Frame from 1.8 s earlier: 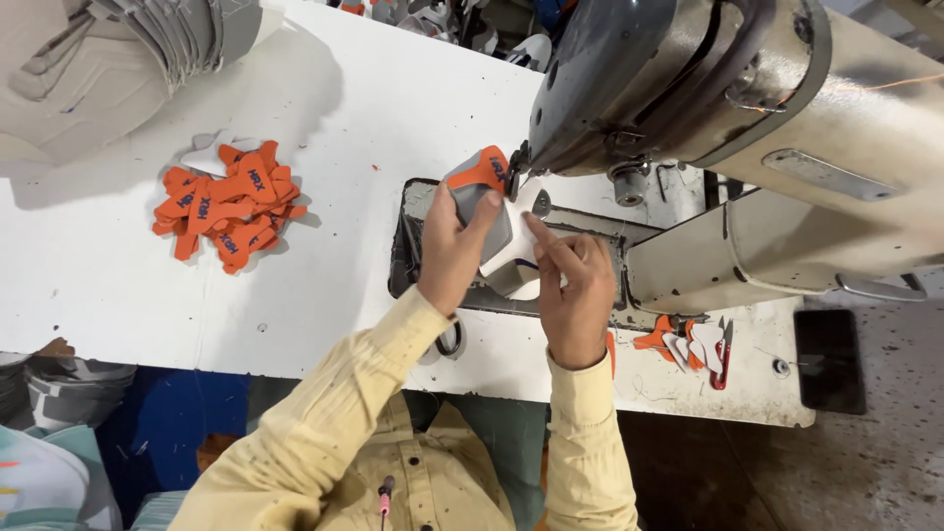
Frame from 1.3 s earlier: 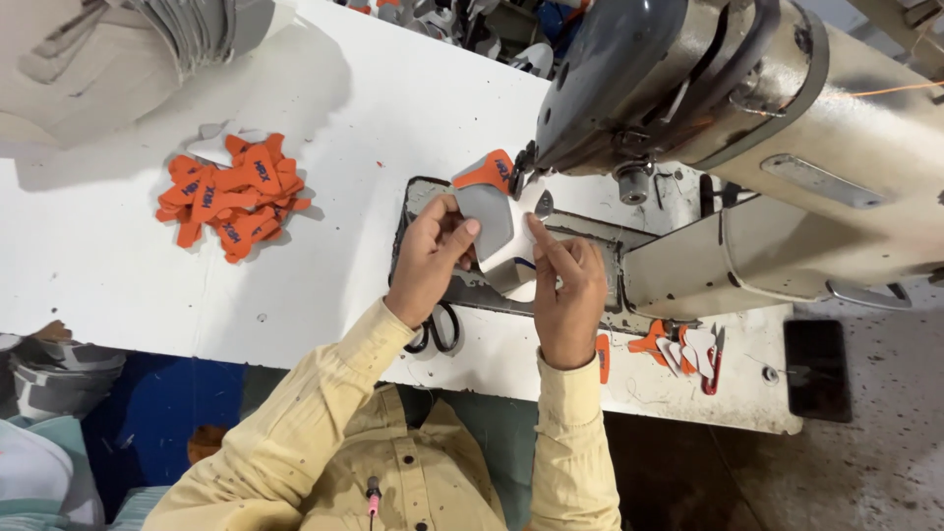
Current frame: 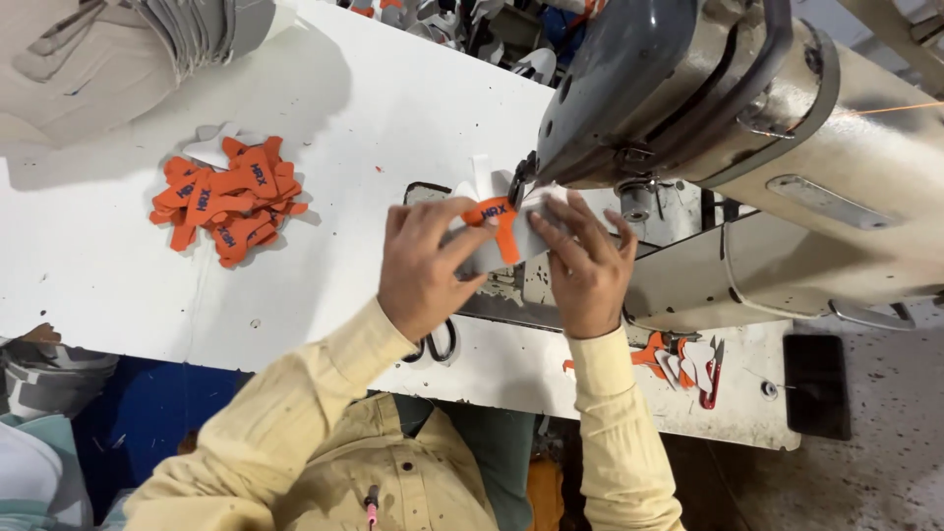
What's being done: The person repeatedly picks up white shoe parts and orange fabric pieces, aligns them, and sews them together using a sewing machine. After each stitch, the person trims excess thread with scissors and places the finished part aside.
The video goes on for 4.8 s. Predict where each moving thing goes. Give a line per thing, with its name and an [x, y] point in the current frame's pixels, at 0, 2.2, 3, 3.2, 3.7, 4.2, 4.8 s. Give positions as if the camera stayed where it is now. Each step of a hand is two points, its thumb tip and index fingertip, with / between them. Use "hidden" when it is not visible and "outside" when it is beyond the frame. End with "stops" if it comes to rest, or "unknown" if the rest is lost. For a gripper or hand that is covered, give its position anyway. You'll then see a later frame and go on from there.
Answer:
white and grey shoe upper with orange patch: [504, 232] [516, 179] stops
white and grey shoe upper: hidden [66, 79] [455, 284] [452, 269] [456, 274] [453, 269] [447, 273]
left hand: [485, 276]/[491, 234] [43, 155]/outside [444, 315]/[435, 274] [484, 323]/[466, 285] [476, 335]/[451, 295] [460, 322]/[449, 325] [459, 318]/[431, 330]
right hand: [548, 235]/[533, 216] [620, 361]/[617, 342] [507, 336]/[539, 300] [511, 345]/[521, 304] [510, 326]/[504, 302] [506, 328]/[502, 300] [503, 335]/[496, 310]

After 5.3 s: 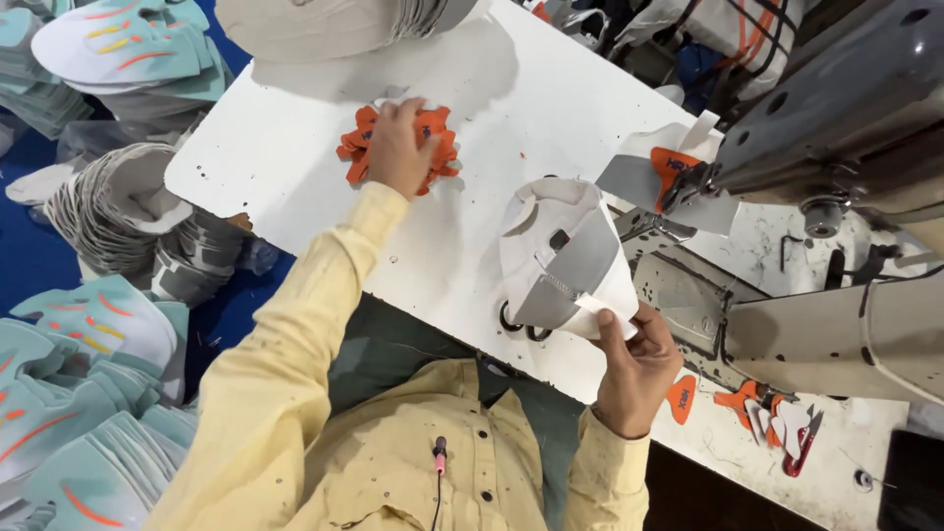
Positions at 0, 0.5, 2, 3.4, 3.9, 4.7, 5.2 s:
white and grey shoe upper: [568, 258] [569, 252] [575, 236] [557, 248] [620, 361] [645, 244] [650, 233]
orange HRX patch: hidden [427, 151] [585, 282] [561, 298] [595, 362] [641, 241] [640, 229]
left hand: [438, 143]/[427, 112] [436, 162]/[426, 152] [587, 278]/[581, 265] [557, 300]/[545, 277] [594, 362]/[606, 327] [629, 242]/[637, 191] [634, 228]/[646, 173]
right hand: [606, 314]/[616, 299] [610, 307]/[618, 293] [608, 297]/[615, 278] [578, 315]/[597, 303] [645, 416]/[627, 354] [692, 291]/[676, 225] [692, 283]/[679, 222]

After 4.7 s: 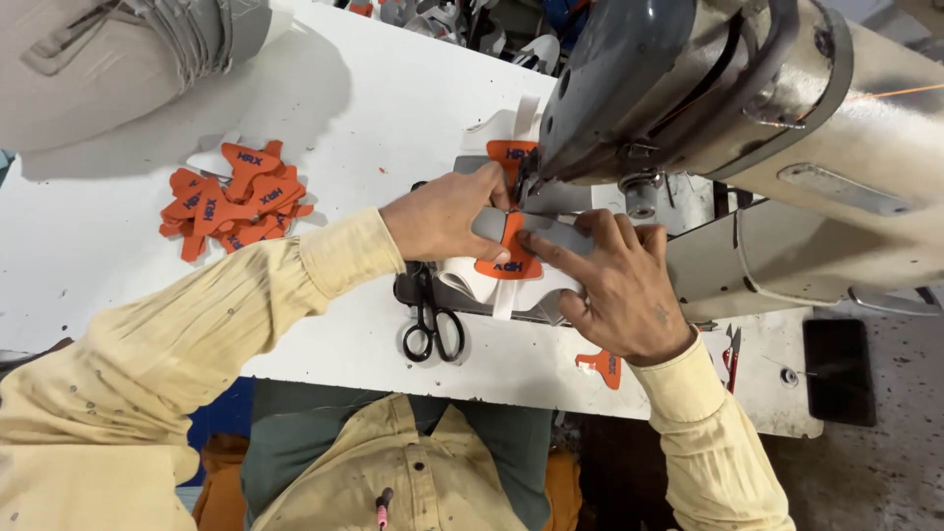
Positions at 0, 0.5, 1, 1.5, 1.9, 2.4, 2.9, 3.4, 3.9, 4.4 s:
white and grey shoe upper: [516, 258] [519, 247] [524, 246] [519, 245] [513, 237] [491, 239] [486, 226] [483, 234] [483, 241] [499, 230]
orange HRX patch: [512, 255] [509, 245] [507, 239] [510, 224] [506, 208] [493, 199] [494, 183] [494, 190] [488, 198] [500, 219]
left hand: [502, 258]/[497, 201] [504, 242]/[502, 179] [496, 236]/[492, 168] [506, 210]/[521, 149] [508, 164]/[565, 143] [502, 184]/[550, 152] [490, 190]/[499, 142] [493, 192]/[494, 143] [485, 206]/[477, 152] [500, 234]/[459, 205]
right hand: [571, 296]/[536, 235] [572, 284]/[540, 228] [568, 288]/[540, 252] [567, 289]/[542, 242] [536, 289]/[525, 233] [538, 273]/[527, 225] [574, 242]/[555, 217] [579, 242]/[553, 217] [579, 224]/[565, 196] [558, 176]/[558, 171]

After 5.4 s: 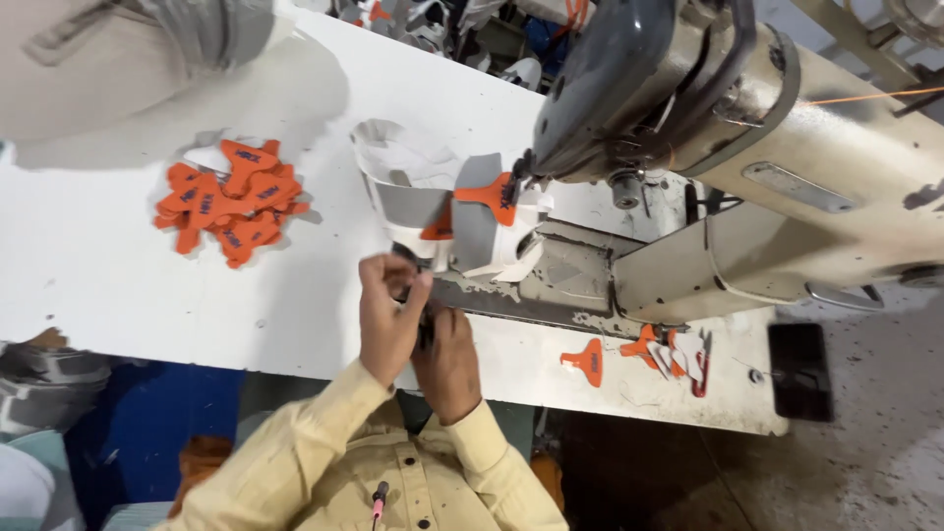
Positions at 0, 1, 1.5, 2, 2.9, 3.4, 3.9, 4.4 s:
white and grey shoe upper with orange patch: [404, 184] [423, 133] hidden hidden hidden hidden hidden hidden
white and grey shoe upper: [494, 221] [494, 221] [515, 230] [521, 222] [512, 234] [512, 236] [519, 232] [525, 222]
orange HRX patch: [493, 198] [493, 198] [512, 199] [515, 186] [504, 184] [500, 223] [515, 220] [524, 213]
black scissors: [422, 313] [454, 287] [458, 312] stops
left hand: [433, 277]/[409, 259] [419, 181]/[398, 126] [516, 221]/[513, 206] [523, 209]/[518, 188] [471, 202]/[459, 180] [484, 249]/[484, 228] [507, 276]/[514, 232] [521, 261]/[523, 212]
right hand: [416, 338]/[433, 301] [440, 319]/[456, 310] [521, 283]/[538, 252] [532, 278]/[531, 242] [551, 264]/[542, 225] [531, 274]/[539, 232] [569, 229]/[548, 214] [579, 216]/[559, 194]

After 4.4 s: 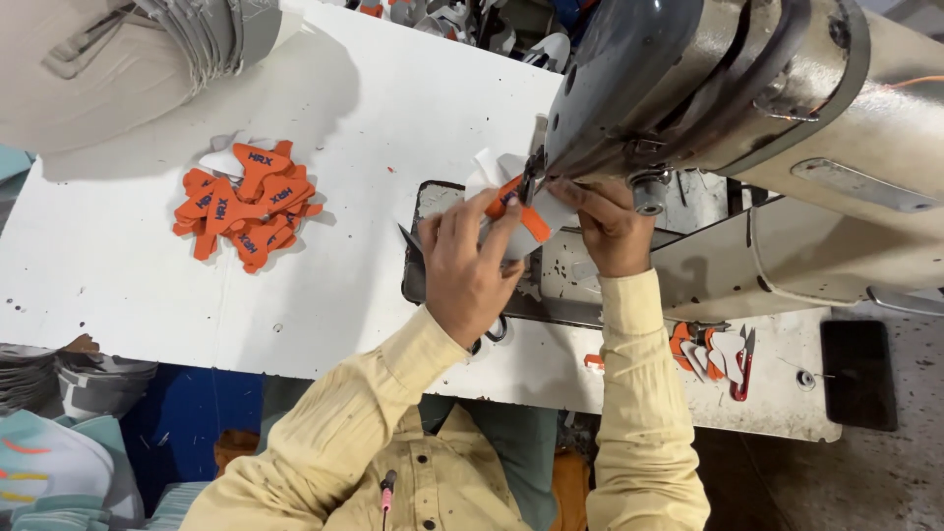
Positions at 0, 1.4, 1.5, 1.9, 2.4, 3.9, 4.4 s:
white and grey shoe upper: [519, 214] [534, 180] stops
orange HRX patch: [516, 205] [534, 167] stops
white and grey shoe upper: hidden hidden hidden hidden hidden [98, 295] [464, 308]
black scissors: [479, 322] [479, 322] [479, 322] [479, 322] [448, 304] [383, 443] [383, 443]
stack of grey shoe uppers: [133, 62] [133, 62] [113, 41] [143, 44] [115, 111] [103, 238] [103, 238]
pile of orange HRX patches: [246, 202] [246, 202] [246, 202] [246, 202] [258, 207] [268, 260] [268, 260]
left hand: [517, 257]/[513, 205] [195, 84]/[180, 62] [178, 58]/[166, 39] [205, 36]/[199, 27] [154, 157]/[146, 137] outside [484, 355]/[464, 299]

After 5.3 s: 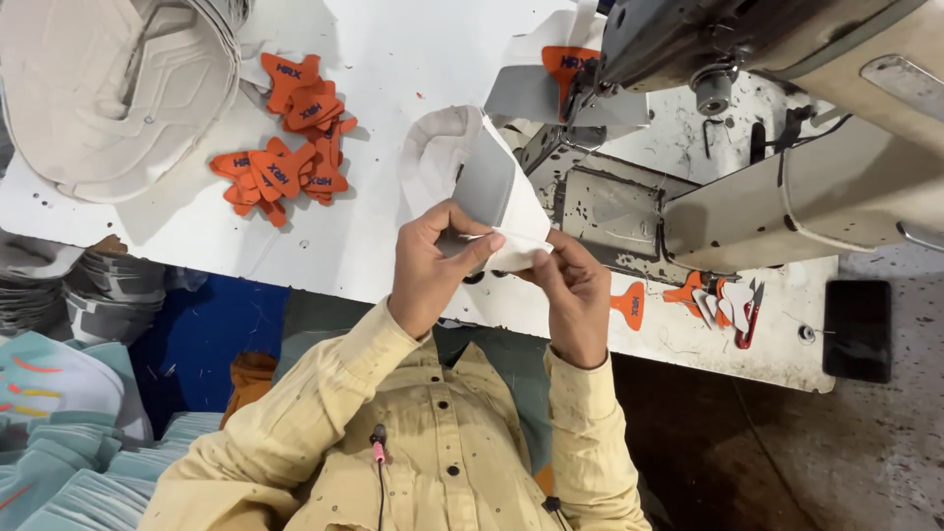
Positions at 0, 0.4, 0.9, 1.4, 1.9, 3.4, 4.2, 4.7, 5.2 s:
white and grey shoe upper: [472, 189] [472, 190] [466, 189] [472, 202] [473, 198] [467, 184] [478, 207] [551, 286] [558, 172]
orange HRX patch: hidden hidden hidden hidden [362, 214] [490, 225] [468, 246] [536, 306] [551, 172]
left hand: [500, 240]/[483, 243] [493, 239]/[484, 239] [493, 232]/[470, 241] [304, 189]/[296, 155] [356, 218]/[351, 202] [483, 229]/[482, 226] [461, 242]/[456, 217] [533, 310]/[532, 264] [553, 176]/[542, 112]
right hand: [537, 255]/[533, 229] [543, 249]/[529, 232] [541, 250]/[528, 238] [528, 247]/[532, 232] [528, 238]/[528, 230] [521, 234]/[520, 230] [537, 277]/[524, 237] [592, 334]/[540, 289] [608, 214]/[567, 152]

